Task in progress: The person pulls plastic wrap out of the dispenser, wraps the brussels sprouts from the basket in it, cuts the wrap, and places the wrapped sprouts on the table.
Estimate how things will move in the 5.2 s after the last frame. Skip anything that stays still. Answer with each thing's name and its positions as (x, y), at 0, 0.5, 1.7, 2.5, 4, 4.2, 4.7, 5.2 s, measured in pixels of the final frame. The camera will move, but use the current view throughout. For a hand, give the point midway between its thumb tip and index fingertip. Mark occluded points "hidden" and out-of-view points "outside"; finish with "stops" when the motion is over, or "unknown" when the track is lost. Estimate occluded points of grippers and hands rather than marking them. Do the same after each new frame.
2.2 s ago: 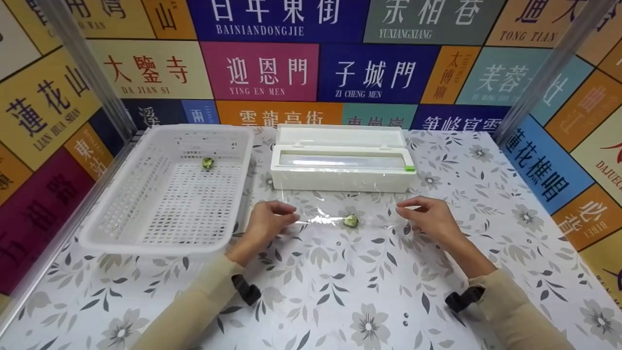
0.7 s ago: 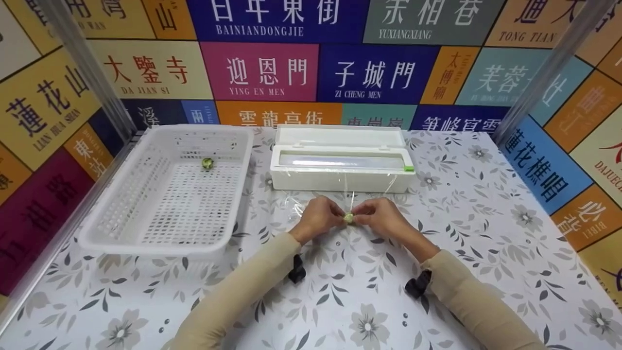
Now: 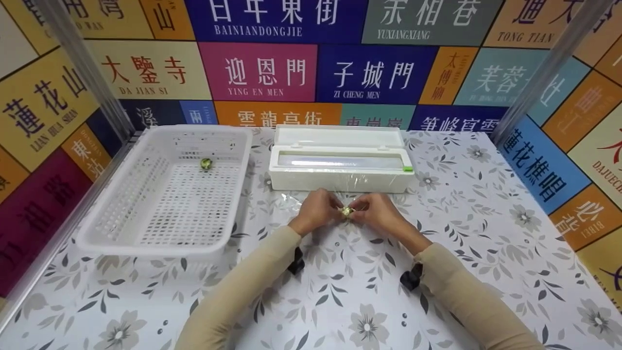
brussels sprout: (346, 212) (345, 209) (344, 206) (344, 201) stops
left hand: (349, 208) (349, 206) (346, 201) (346, 198) (348, 193) (347, 191) (355, 177) (375, 169)
right hand: (355, 210) (355, 206) (355, 201) (354, 196) (355, 195) (362, 189) (403, 160) (414, 162)

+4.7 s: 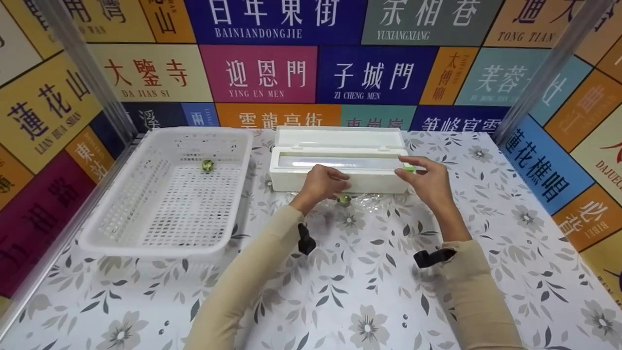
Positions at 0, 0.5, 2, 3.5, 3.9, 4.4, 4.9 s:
green slide cutter of the wrap dispenser: (409, 169) (409, 169) (408, 170) (401, 168) (400, 169) (394, 170) (385, 169)
left hand: (355, 178) (375, 169) (412, 162) (399, 165) (401, 164) (394, 164) (387, 163)

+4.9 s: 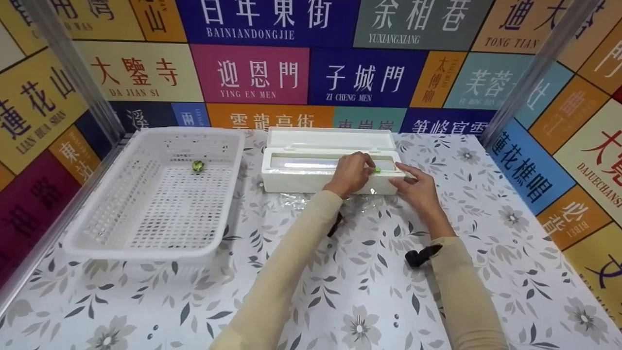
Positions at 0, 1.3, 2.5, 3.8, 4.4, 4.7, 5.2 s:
green slide cutter of the wrap dispenser: (376, 170) (338, 169) (298, 168) (269, 168) stops
left hand: (378, 165) (342, 164) (301, 163) (272, 162) (277, 156) (275, 165) (267, 175)

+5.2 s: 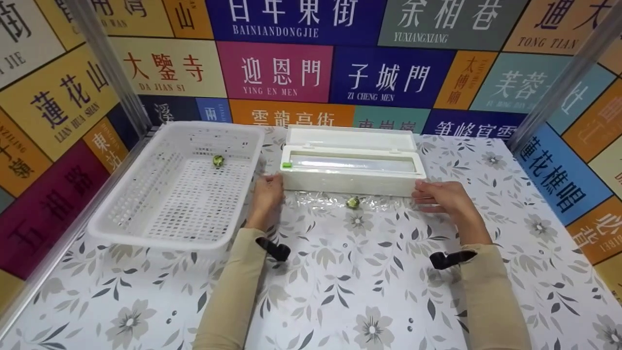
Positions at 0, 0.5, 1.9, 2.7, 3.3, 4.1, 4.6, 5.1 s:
left hand: (286, 172) (301, 176) (301, 178) (305, 179) (305, 188) (301, 200) (306, 188) (347, 183)
right hand: (422, 181) (411, 183) (411, 183) (412, 184) (415, 190) (415, 204) (420, 193) (382, 184)

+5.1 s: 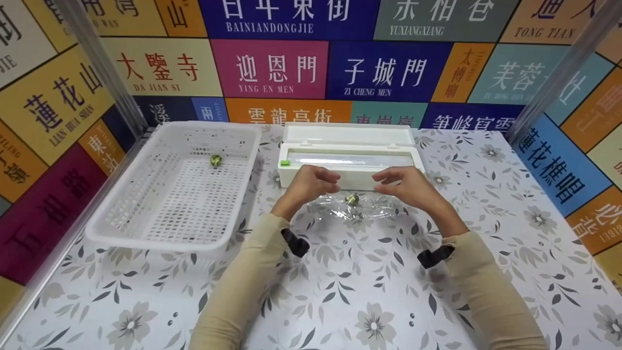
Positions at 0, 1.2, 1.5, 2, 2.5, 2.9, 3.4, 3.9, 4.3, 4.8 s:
brussels sprout: (352, 199) (352, 197) (350, 198) (351, 200) (353, 198) (351, 197) (348, 201) (341, 198) (342, 207) (344, 213)
left hand: (345, 180) (351, 193) (352, 195) (352, 197) (360, 196) (358, 205) (354, 198) (347, 191) (348, 198) (350, 203)
right hand: (381, 180) (361, 195) (361, 197) (361, 197) (360, 194) (359, 195) (354, 201) (358, 200) (356, 206) (357, 209)

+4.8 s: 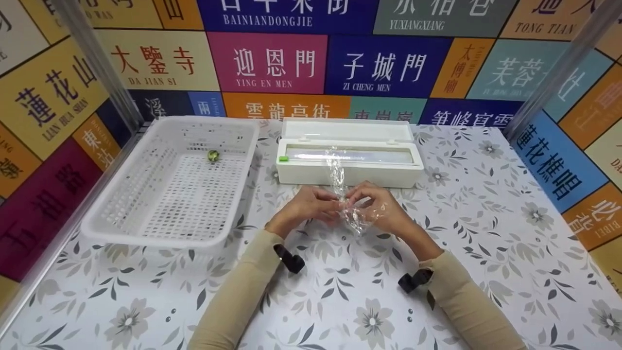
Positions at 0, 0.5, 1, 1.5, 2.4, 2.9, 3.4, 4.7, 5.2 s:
brussels sprout: (343, 209) (344, 213) (343, 221) (344, 221) (341, 226) (339, 225) (339, 221) (340, 215) (340, 215)
left hand: (349, 199) (350, 200) (353, 213) (349, 209) (346, 211) (344, 208) stops

